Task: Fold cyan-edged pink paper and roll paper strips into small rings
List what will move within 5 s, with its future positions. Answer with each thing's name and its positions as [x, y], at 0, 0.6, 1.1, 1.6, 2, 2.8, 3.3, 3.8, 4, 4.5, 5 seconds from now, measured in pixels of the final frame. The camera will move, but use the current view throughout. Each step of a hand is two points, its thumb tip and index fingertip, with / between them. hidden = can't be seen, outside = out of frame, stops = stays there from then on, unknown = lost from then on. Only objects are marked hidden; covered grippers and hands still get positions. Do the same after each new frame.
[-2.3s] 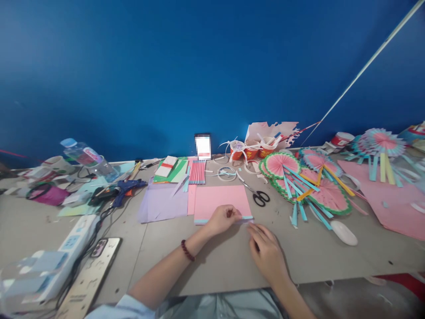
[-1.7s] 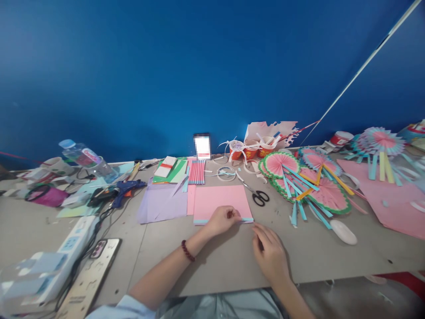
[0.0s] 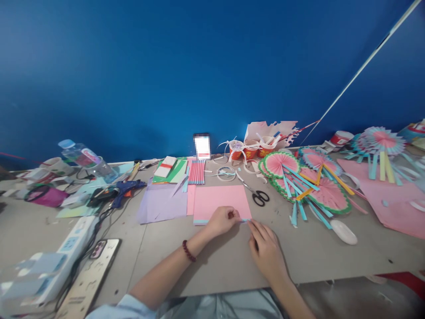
left hand: [241, 219]/[238, 222] [237, 212]/[228, 222] [234, 215]/[233, 222] [224, 211]/[225, 214] [232, 220]/[235, 220] [236, 226]/[242, 221] [241, 241]/[244, 224] [239, 242]/[243, 224] [240, 241]/[244, 223] [244, 246]/[249, 225] [246, 247]/[244, 223]

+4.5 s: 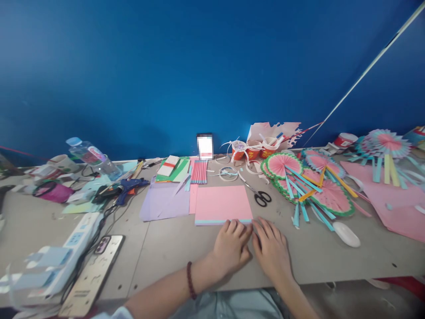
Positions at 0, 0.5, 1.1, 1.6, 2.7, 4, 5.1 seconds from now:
short cyan paper strip: [245, 222] [245, 221] [243, 222] [241, 221] [238, 221] [217, 204] [218, 211]
left hand: [246, 246]/[250, 225] [247, 247]/[246, 223] [242, 248]/[240, 223] [221, 228]/[226, 223] [222, 230]/[226, 227] [213, 205]/[213, 207] [215, 210]/[214, 213]
right hand: [257, 233]/[252, 222] [256, 235]/[247, 221] [255, 234]/[247, 222] [254, 235]/[245, 220] [249, 219]/[242, 216] [224, 207]/[224, 206] [218, 211]/[220, 213]

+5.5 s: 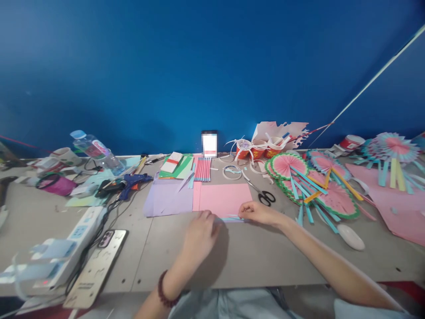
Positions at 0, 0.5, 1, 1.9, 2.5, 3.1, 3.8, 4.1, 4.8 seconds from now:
short cyan paper strip: [232, 215] [238, 214] [236, 213] [233, 218] [234, 219] [236, 218] [237, 219] [241, 219] [242, 218]
left hand: [220, 223]/[221, 222] [237, 240]/[236, 222] [236, 243]/[236, 223] [233, 243]/[235, 225] [232, 242]/[235, 225] [234, 237]/[232, 218] stops
right hand: [237, 217]/[242, 219] [241, 215]/[245, 218] [238, 214]/[242, 217] [236, 219]/[240, 220] [237, 217]/[241, 220] [240, 217]/[240, 220] [239, 216]/[246, 222] [243, 215]/[250, 221] [245, 217]/[252, 223]

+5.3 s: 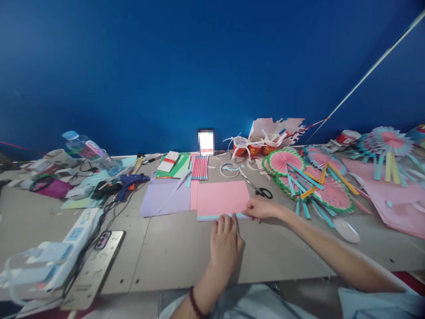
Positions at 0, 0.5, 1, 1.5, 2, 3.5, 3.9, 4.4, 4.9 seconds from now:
short cyan paper strip: [241, 216] [245, 215] [246, 215] [248, 215] [249, 215] [247, 215] [254, 215] stops
left hand: [233, 233]/[235, 214] [237, 234]/[238, 214] [238, 234]/[238, 214] [239, 235]/[242, 216] [240, 236]/[242, 215] [243, 241]/[239, 220] [246, 225]/[248, 219] [250, 227]/[252, 215] [249, 228]/[252, 216]
right hand: [243, 214]/[253, 221] [247, 213]/[256, 220] [249, 212]/[263, 221] [246, 209]/[262, 219] [251, 209]/[262, 219] [254, 211]/[262, 219] [252, 208]/[263, 219] [259, 212]/[265, 219] [258, 213]/[263, 218]

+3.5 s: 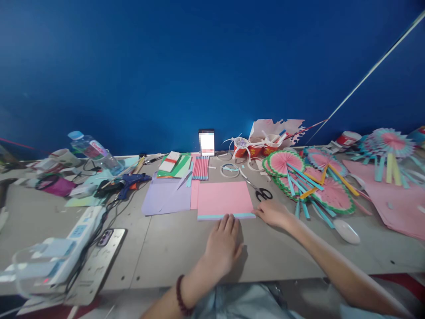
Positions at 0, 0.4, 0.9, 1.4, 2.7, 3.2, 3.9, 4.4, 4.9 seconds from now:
left hand: [242, 240]/[239, 219] [246, 224]/[247, 219] [249, 227]/[252, 215] [248, 227]/[251, 216] [258, 244]/[251, 220] [253, 244]/[249, 220] [252, 242]/[249, 221] [251, 241]/[248, 220] [237, 233]/[235, 219]
right hand: [253, 211]/[261, 219] [252, 208]/[262, 219] [258, 212]/[264, 219] [257, 213]/[263, 218] [264, 212]/[261, 209] [262, 226]/[248, 217] [269, 225]/[257, 219] [256, 226]/[247, 217] [256, 227]/[247, 216]

